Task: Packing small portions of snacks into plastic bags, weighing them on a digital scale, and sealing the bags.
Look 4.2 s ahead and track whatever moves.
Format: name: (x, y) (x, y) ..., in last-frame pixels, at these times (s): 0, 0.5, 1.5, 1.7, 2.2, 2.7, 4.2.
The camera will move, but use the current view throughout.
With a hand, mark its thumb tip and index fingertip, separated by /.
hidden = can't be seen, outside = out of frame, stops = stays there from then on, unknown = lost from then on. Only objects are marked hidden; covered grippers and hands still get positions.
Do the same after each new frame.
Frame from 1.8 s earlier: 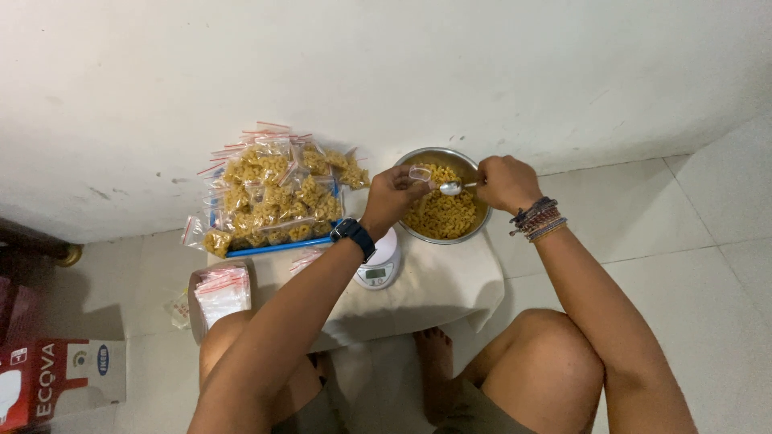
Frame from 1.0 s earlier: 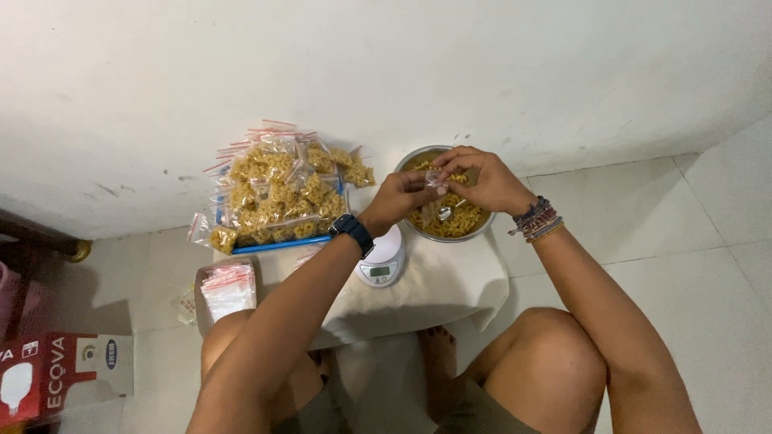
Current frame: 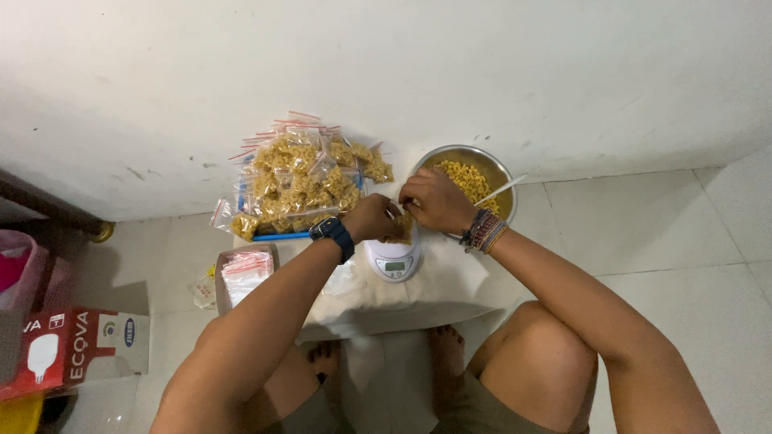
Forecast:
left hand: (405, 237)/(395, 221) (399, 241)/(386, 221) (391, 222)/(376, 204) (394, 215)/(381, 199) (396, 209)/(386, 195) (395, 211)/(389, 202) (389, 212)/(385, 209)
right hand: (405, 204)/(403, 203) (393, 209)/(404, 217) (400, 217)/(400, 211) (396, 207)/(396, 194) (430, 176)/(429, 163) (442, 169)/(438, 157) (446, 174)/(441, 162)

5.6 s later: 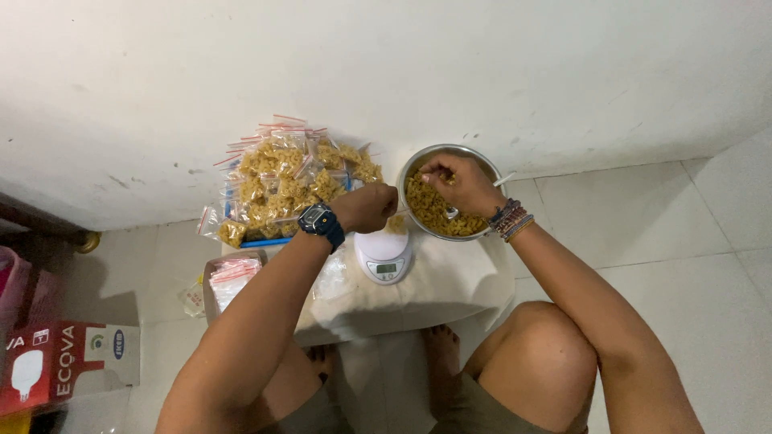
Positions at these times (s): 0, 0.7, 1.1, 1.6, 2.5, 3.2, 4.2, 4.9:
metal spoon: (455, 211) (455, 211) (455, 211) (462, 207) (441, 181) (446, 183) (458, 189) (459, 216)
small zip bag of yellow snacks: (396, 219) (424, 193) (426, 185) (424, 186) (424, 192) (427, 193) (407, 178) (396, 213)
left hand: (385, 212)/(385, 214) (417, 194)/(421, 186) (438, 197)/(430, 166) (437, 196)/(419, 182) (431, 205)/(418, 191) (432, 204)/(421, 192) (416, 192)/(406, 179) (402, 222)/(393, 203)
right hand: (426, 176)/(425, 172) (439, 183)/(432, 185) (443, 178)/(432, 180) (474, 201)/(476, 197) (449, 179)/(457, 182) (450, 181)/(461, 187) (474, 187)/(482, 195) (410, 199)/(404, 191)

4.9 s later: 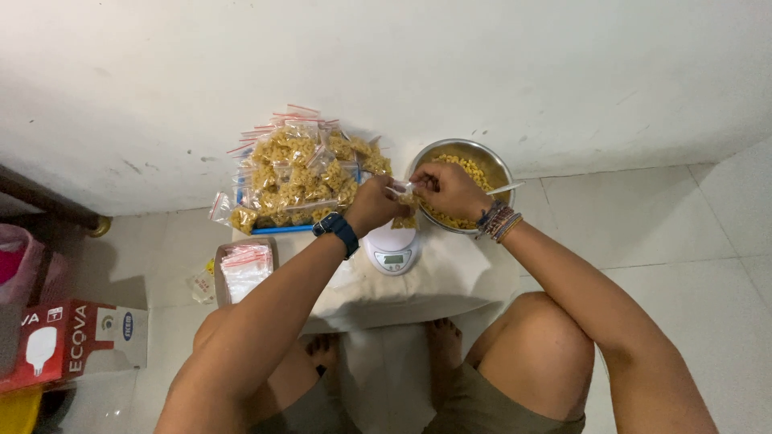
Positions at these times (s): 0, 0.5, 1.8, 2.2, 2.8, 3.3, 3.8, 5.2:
small zip bag of yellow snacks: (404, 205) (396, 225) (392, 226) (392, 226) (392, 226) (395, 219) (410, 184) (432, 171)
left hand: (410, 213)/(401, 194) (399, 231)/(390, 206) (383, 202)/(385, 192) (393, 201)/(389, 195) (389, 205)/(388, 201) (397, 210)/(391, 205) (416, 188)/(417, 167) (435, 169)/(435, 176)
right hand: (419, 190)/(414, 182) (406, 209)/(401, 203) (446, 172)/(441, 155) (449, 173)/(442, 155) (449, 175)/(444, 156) (435, 191)/(430, 173) (429, 185)/(426, 185) (445, 148)/(445, 146)

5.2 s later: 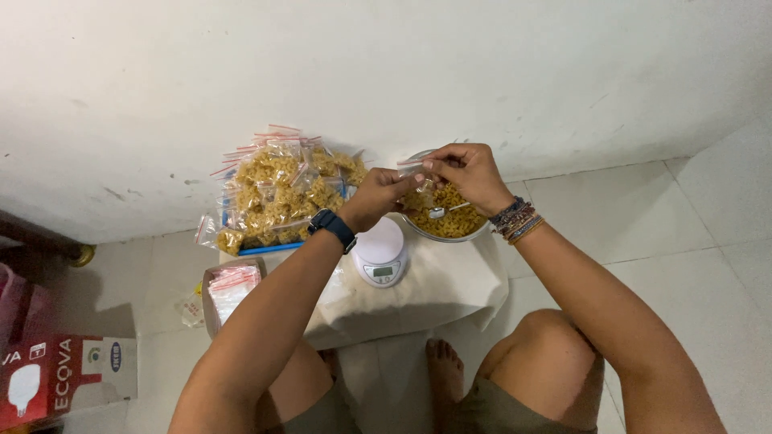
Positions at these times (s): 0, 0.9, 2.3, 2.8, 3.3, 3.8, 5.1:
small zip bag of yellow snacks: (416, 186) (412, 189) (415, 196) (414, 200) (416, 206) (417, 215) (361, 202)
left hand: (419, 183)/(420, 190) (417, 186)/(417, 188) (421, 195)/(422, 194) (422, 200)/(426, 199) (424, 205)/(428, 204) (426, 209)/(428, 208) (358, 189)/(356, 186)
right hand: (427, 163)/(427, 161) (425, 170)/(425, 165) (428, 182)/(428, 179) (424, 186)/(425, 185) (422, 187)/(421, 190) (412, 194)/(414, 191) (417, 177)/(420, 162)

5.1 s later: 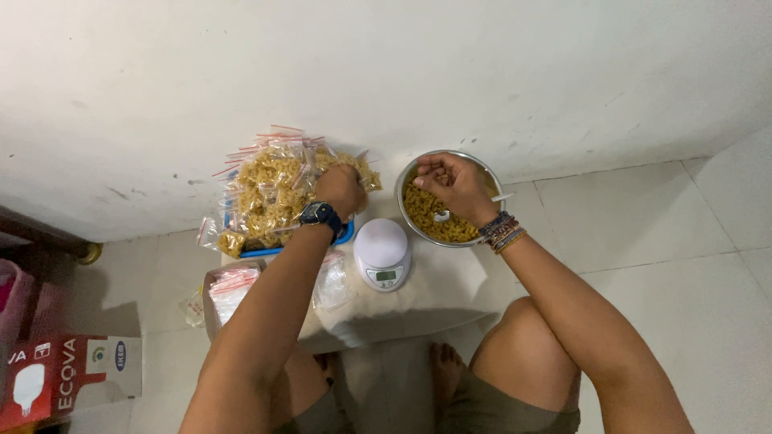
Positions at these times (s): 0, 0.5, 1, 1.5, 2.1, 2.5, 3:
empty clear zip bag: hidden hidden hidden hidden hidden (355, 239) (394, 210)
left hand: (358, 188)/(356, 185) (353, 189)/(354, 179) (353, 189)/(349, 173) (344, 247)/(338, 248) (342, 248)/(341, 248) (339, 245)/(339, 243) (386, 211)/(389, 206)
right hand: (416, 178)/(420, 162) (417, 179)/(420, 162) (415, 182)/(419, 164) (413, 181)/(415, 164) (412, 183)/(412, 169) (410, 188)/(410, 175) (402, 208)/(402, 204)

